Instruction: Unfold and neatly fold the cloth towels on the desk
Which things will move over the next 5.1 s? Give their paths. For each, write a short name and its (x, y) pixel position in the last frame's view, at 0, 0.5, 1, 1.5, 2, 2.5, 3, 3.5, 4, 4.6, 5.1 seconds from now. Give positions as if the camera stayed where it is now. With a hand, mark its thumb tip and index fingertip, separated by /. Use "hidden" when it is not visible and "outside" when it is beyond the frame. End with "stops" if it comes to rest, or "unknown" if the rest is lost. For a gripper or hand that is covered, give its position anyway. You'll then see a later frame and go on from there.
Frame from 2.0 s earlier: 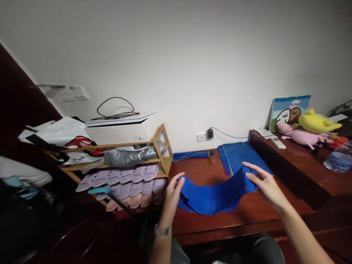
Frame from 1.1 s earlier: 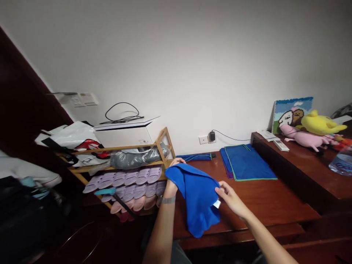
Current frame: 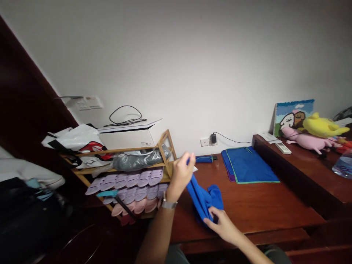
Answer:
plain blue towel with white tag: (205, 201) (201, 190) (231, 209) (224, 174) (223, 191) (225, 207) (224, 208) (224, 209) (224, 208) (222, 209) (226, 209)
left hand: (194, 155)/(191, 165) (145, 143)/(145, 156) (160, 198)/(157, 197) (166, 161)/(164, 163) (171, 215)/(175, 214) (167, 243)/(175, 237) (176, 210)/(179, 208) (184, 195)/(183, 188) stops
right hand: (204, 219)/(210, 221) (255, 188)/(252, 186) (313, 195)/(310, 189) (277, 149)/(276, 150) (281, 205)/(279, 205) (292, 229)/(290, 229) (254, 190)/(253, 183) (260, 188)/(259, 182) (262, 185)/(262, 185) (253, 179)/(251, 176) (223, 186)/(223, 178)

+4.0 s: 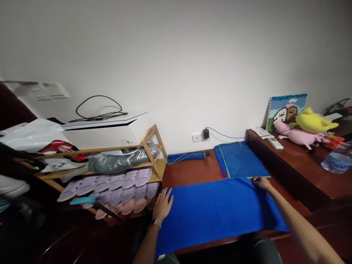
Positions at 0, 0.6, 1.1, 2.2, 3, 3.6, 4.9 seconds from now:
right hand: (254, 181)/(254, 182) (246, 176)/(244, 173) (215, 185)/(215, 176) (253, 185)/(254, 177) (255, 189)/(256, 180) (199, 195)/(200, 186) (243, 189)/(245, 181)

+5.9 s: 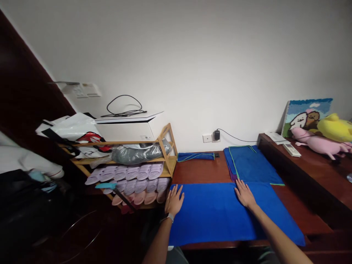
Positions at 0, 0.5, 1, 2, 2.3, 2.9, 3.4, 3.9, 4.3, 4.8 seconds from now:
left hand: (182, 194)/(181, 186) (182, 194)/(181, 186) (185, 193)/(185, 186) (189, 209)/(187, 198) (182, 209)/(182, 199) (198, 216)/(199, 204) (172, 213)/(173, 205) (173, 184)/(174, 185) (172, 180)/(173, 180) (194, 193)/(194, 185)
right hand: (234, 189)/(235, 181) (265, 194)/(266, 186) (232, 193)/(233, 184) (235, 209)/(236, 197) (273, 210)/(275, 200) (216, 215)/(215, 201) (288, 219)/(284, 212) (268, 184)/(268, 186) (268, 178)/(267, 178) (233, 193)/(232, 184)

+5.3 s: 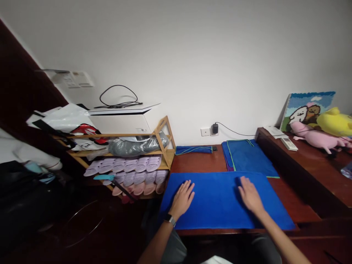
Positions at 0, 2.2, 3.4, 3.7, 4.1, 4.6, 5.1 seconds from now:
plain blue towel with white tag: (221, 199) (217, 199) (186, 206) (189, 205) (181, 194) (202, 195) (210, 187)
left hand: (193, 193)/(194, 183) (238, 203)/(237, 199) (157, 228)/(159, 228) (156, 232)/(159, 232) (148, 197)/(147, 195) (153, 166)/(148, 170) (165, 169)/(161, 166)
right hand: (240, 188)/(241, 179) (234, 155)/(233, 157) (171, 179)/(168, 181) (172, 172)/(172, 173) (203, 154)/(206, 153) (236, 154)/(237, 155) (255, 161)/(255, 164)

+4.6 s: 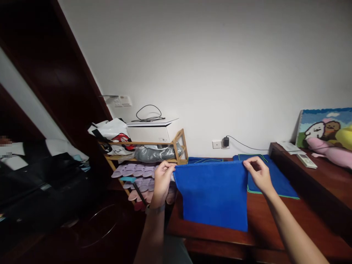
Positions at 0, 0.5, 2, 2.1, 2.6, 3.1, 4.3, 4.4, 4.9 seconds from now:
plain blue towel with white tag: (213, 194) (220, 185) (217, 206) (217, 207) (216, 203) stops
left hand: (174, 166)/(170, 169) (183, 169)/(180, 167) (184, 211)/(186, 209) (183, 224)/(185, 220) (215, 196)/(214, 188) (220, 193)/(220, 186) (230, 192)/(229, 184) (233, 193)/(232, 185) (198, 189)/(197, 181)
right hand: (244, 161)/(246, 163) (261, 168)/(263, 171) (232, 203)/(235, 193) (232, 202)/(232, 191) (235, 195)/(238, 187) (232, 191)/(236, 184) stops

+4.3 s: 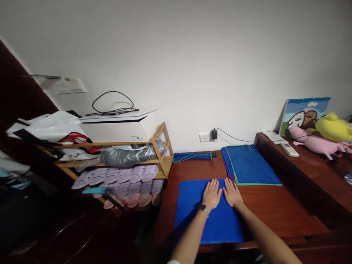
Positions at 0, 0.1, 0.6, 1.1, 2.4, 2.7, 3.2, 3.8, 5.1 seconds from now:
left hand: (220, 190)/(219, 181) (224, 190)/(222, 182) (186, 190)/(184, 181) (226, 199)/(224, 188) (227, 203)/(226, 192) (184, 204)/(182, 193) (210, 216)/(210, 201) (184, 225)/(181, 210) (185, 223)/(181, 208)
right hand: (224, 188)/(225, 180) (224, 188)/(225, 180) (224, 187)/(225, 179) (226, 198)/(227, 188) (228, 207)/(229, 195) (227, 206)/(229, 195) (228, 217)/(228, 204) unknown

